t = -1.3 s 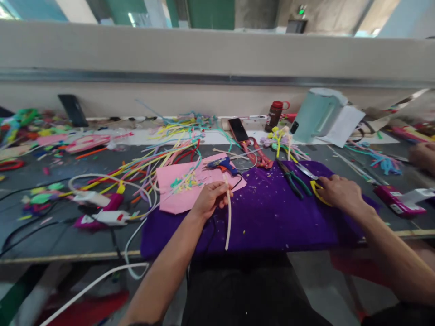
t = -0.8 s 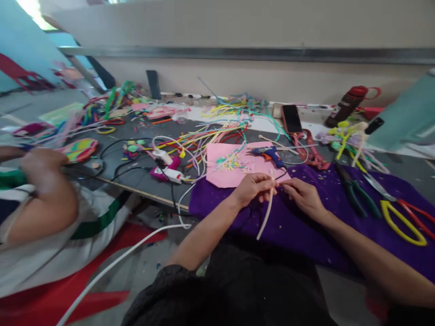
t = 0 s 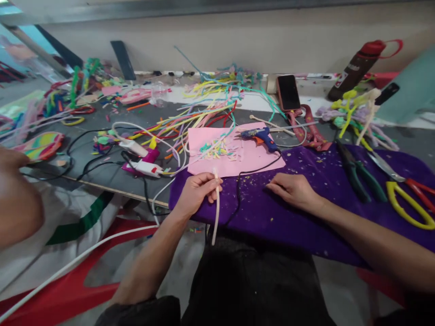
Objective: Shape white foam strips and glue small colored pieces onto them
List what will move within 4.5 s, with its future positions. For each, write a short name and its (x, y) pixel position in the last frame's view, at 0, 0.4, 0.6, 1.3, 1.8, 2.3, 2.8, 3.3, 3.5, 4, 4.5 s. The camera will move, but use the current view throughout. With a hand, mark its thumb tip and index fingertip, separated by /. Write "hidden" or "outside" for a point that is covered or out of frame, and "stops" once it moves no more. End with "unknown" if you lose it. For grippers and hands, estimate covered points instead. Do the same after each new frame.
white strip with pale pink tip: (217, 207) (217, 202) (216, 197) (215, 200) (268, 193) (264, 195) (261, 199) (264, 195) (261, 194) stops
blue hot glue gun: (261, 137) (261, 137) (261, 137) (261, 137) (261, 137) (261, 137) (261, 137) (261, 137) (261, 137) (260, 126) (259, 130)
left hand: (219, 182)/(221, 185) (219, 173)/(219, 174) (218, 170)/(218, 171) (219, 174)/(218, 173) (274, 158)/(272, 161) (280, 169)/(278, 175) (280, 176)/(282, 182) (278, 171)/(282, 179) (277, 168)/(280, 176) (275, 165)/(278, 172) (275, 166)/(277, 173)
right hand: (270, 187)/(273, 191) (262, 178)/(267, 182) (261, 177)/(264, 179) (262, 181)/(264, 179) (267, 186)/(266, 184) (269, 187)/(265, 187) (274, 163)/(274, 170) (262, 139)/(260, 141) (261, 139)/(267, 140) (265, 135)/(268, 137) (269, 133)/(263, 133)

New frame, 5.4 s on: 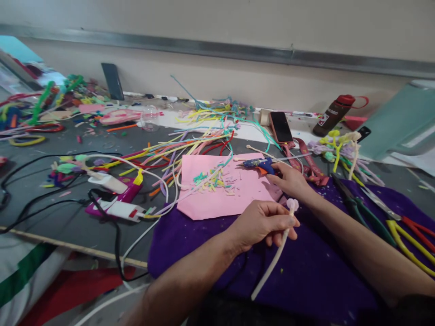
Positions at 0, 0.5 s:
right hand: (269, 175)/(269, 169) (265, 180)/(262, 178)

